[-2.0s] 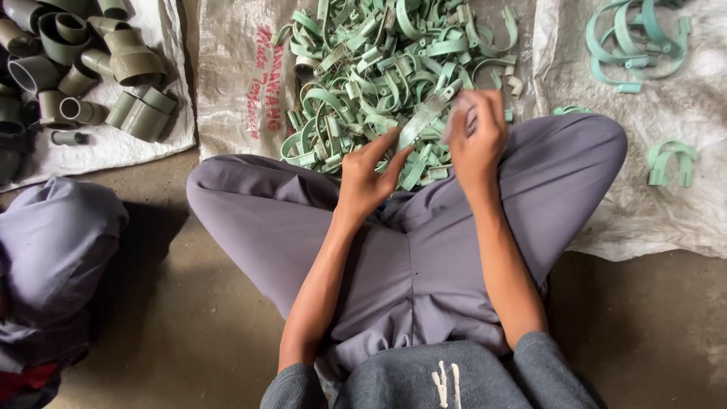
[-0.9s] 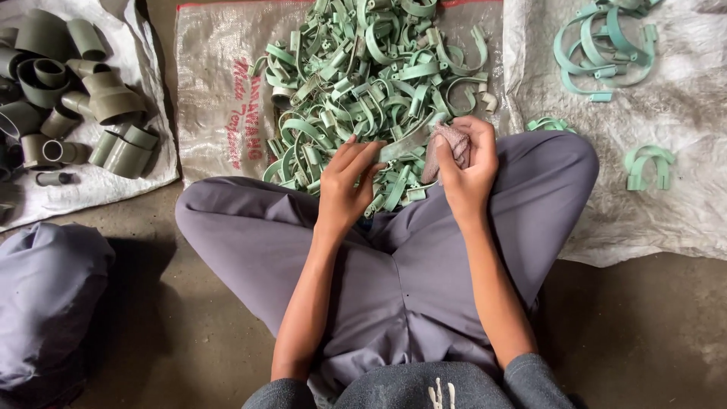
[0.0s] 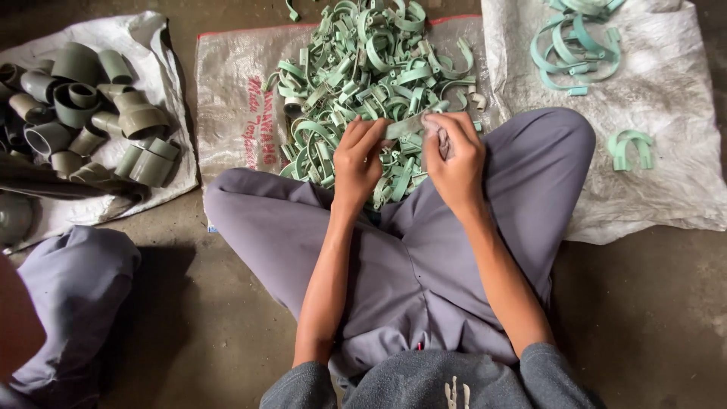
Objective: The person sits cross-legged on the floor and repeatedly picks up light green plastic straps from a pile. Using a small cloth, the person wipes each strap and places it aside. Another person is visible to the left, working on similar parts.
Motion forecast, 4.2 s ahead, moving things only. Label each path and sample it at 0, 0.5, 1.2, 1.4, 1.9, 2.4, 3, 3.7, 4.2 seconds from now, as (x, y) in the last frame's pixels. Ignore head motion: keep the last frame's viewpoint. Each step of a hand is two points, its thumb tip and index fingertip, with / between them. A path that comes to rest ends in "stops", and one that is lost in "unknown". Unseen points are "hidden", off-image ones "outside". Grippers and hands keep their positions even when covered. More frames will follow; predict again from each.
light green curved plastic strap: (402, 127) (376, 153) (381, 127) (372, 128) (374, 129) (377, 129) stops
small pinkish-gray cloth: (438, 136) (402, 157) (409, 116) (396, 108) (392, 107) (395, 109) (400, 103) (390, 114) (396, 111)
left hand: (389, 135)/(390, 121) (366, 156)/(364, 142) (369, 139)/(366, 122) (363, 141)/(362, 124) (368, 141)/(367, 126) stops
right hand: (434, 130)/(426, 117) (399, 161)/(380, 156) (417, 122)/(394, 113) (398, 114)/(375, 109) (396, 115)/(374, 109) (393, 117)/(378, 110) (397, 115)/(380, 107) (392, 126)/(375, 122) (402, 119)/(381, 112)

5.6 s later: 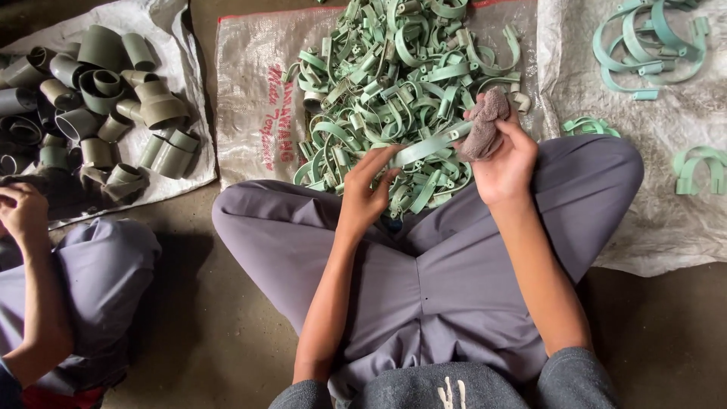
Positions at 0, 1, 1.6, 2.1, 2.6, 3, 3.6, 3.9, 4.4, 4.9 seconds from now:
light green curved plastic strap: (423, 149) (405, 175) (384, 156) (364, 141) (397, 151) (402, 167) (400, 172) (414, 176) (406, 181) (404, 178)
small pinkish-gray cloth: (484, 125) (413, 154) (395, 150) (405, 151) (416, 154) (421, 157) (455, 136) (450, 138) (477, 150) (465, 155)
left hand: (400, 165)/(405, 142) (415, 174)/(405, 159) (388, 162)/(381, 148) (368, 153)/(355, 138) (389, 168)/(392, 159) (396, 171)/(397, 162) (399, 179)/(395, 164) (414, 186)/(411, 172) (402, 187)/(403, 171) (396, 187)/(398, 168)
right hand: (498, 120)/(497, 95) (427, 154)/(408, 151) (401, 147)/(389, 142) (410, 156)/(401, 155) (423, 155)/(407, 151) (429, 150)/(412, 166) (465, 125)/(444, 138) (466, 127)/(447, 139) (489, 136)/(472, 134) (441, 168)/(445, 147)

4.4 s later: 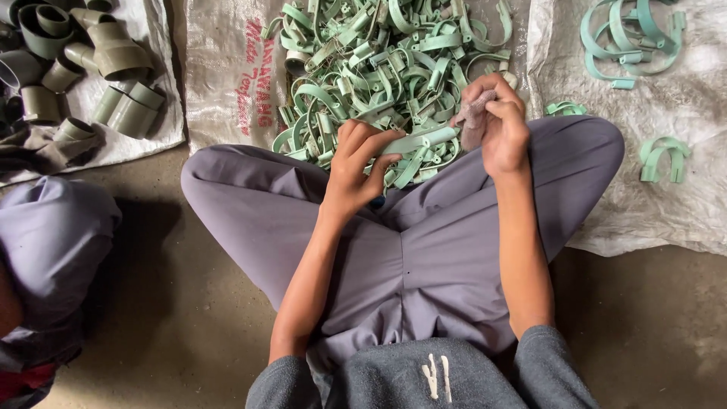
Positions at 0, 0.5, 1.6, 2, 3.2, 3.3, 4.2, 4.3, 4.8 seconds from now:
light green curved plastic strap: (402, 145) (400, 143) (400, 140) (406, 124) (423, 120) (419, 119) (384, 125) (390, 127) (389, 152)
small pinkish-gray cloth: (474, 119) (464, 123) (457, 126) (453, 133) (479, 112) (478, 109) (411, 169) (415, 170) (431, 132)
left hand: (398, 152)/(399, 135) (393, 151)/(396, 130) (394, 149)/(392, 129) (399, 145)/(389, 108) (386, 141)/(384, 123) (382, 140)/(380, 122) (314, 117)/(321, 102) (322, 120)/(332, 102) (379, 127)/(401, 127)
right hand: (488, 105)/(471, 102) (438, 135)/(444, 113) (445, 123)/(443, 99) (456, 105)/(451, 82) (492, 93)/(486, 86) (487, 95)/(483, 90) (398, 140)/(387, 143) (397, 137)/(388, 140) (434, 113)/(426, 105)

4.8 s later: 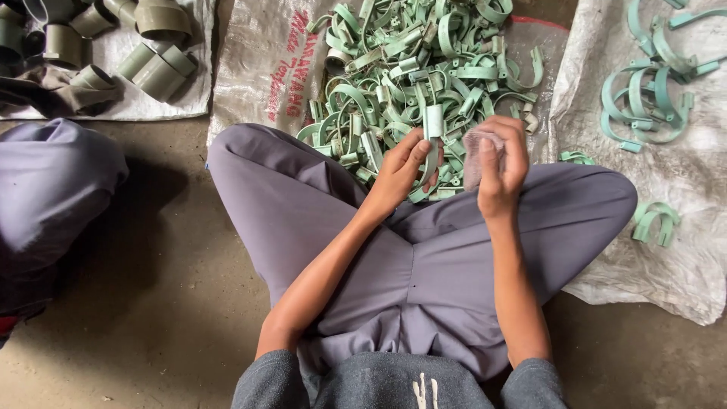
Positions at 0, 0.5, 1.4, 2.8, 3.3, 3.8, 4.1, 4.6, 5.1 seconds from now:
light green curved plastic strap: (431, 165) (445, 151) (431, 173) (368, 147) (393, 166) (407, 208) (412, 208) (410, 214) (418, 210)
small pinkish-gray cloth: (479, 153) (471, 152) (471, 166) (483, 155) (481, 153) (472, 160) (474, 150) (462, 159) (445, 167)
left hand: (427, 138)/(446, 144) (443, 153)/(448, 154) (433, 144)/(448, 166) (368, 125)/(386, 135) (385, 104)/(401, 91) (424, 132)/(446, 143) (428, 138)/(447, 133) (421, 131)/(448, 129) (428, 135)/(443, 129)
right hand: (488, 136)/(478, 128) (470, 144)/(460, 134) (454, 151)/(458, 150) (476, 135)/(473, 128) (466, 145)/(469, 128) (483, 136)/(478, 125) (467, 138)/(471, 133) (454, 144)/(451, 139) (437, 153)/(431, 151)

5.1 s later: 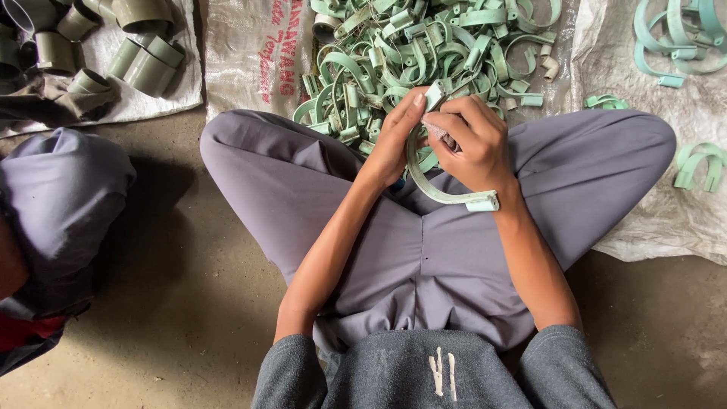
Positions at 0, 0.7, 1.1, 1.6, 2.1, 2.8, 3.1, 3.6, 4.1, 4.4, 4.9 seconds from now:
light green curved plastic strap: (420, 183) (404, 196) (387, 197) (384, 192) (381, 194) (385, 194) (384, 198) (404, 197) (391, 195) (388, 196) (384, 195)
small pinkish-gray cloth: (443, 133) (428, 128) (414, 133) (409, 140) (408, 141) (414, 142) (417, 141) (417, 145) (410, 139) (406, 143) (402, 170)
left hand: (423, 98)/(441, 89) (408, 97)/(424, 95) (393, 94)/(410, 93) (395, 93)/(407, 95) (396, 93)/(409, 98) (396, 95)/(411, 97) (397, 92)/(409, 106) (405, 95)/(416, 104) (411, 101)/(420, 105) stops
right hand: (433, 118)/(425, 118) (422, 126)/(412, 126) (400, 138)/(390, 133) (396, 144)/(386, 140) (390, 144)/(383, 143) (401, 145)/(393, 142) (405, 142)/(394, 135) (415, 132)/(408, 130) (415, 134)/(405, 129) (405, 143)/(400, 129) (391, 158)/(385, 155)

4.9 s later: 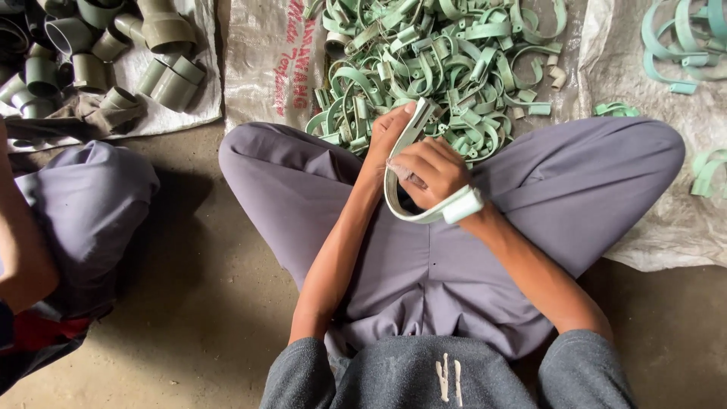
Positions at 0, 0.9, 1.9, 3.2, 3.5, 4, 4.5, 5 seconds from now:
small pinkish-gray cloth: (408, 176) (405, 183) (413, 175) (412, 200) (410, 191) (415, 184) (410, 186) (402, 170)
left hand: (416, 109)/(426, 112) (404, 103)/(408, 124) (401, 98)/(406, 118) (391, 104)/(404, 115) (393, 101)/(406, 115) (394, 99)/(405, 115) (389, 94)/(399, 111) (387, 94)/(393, 112)
right hand: (397, 164)/(391, 162) (387, 180)/(381, 178) (395, 178)/(388, 169) (392, 202)/(386, 193) (393, 194)/(386, 178) (404, 191)/(393, 184) (400, 183)/(386, 182) (400, 166)/(386, 161)

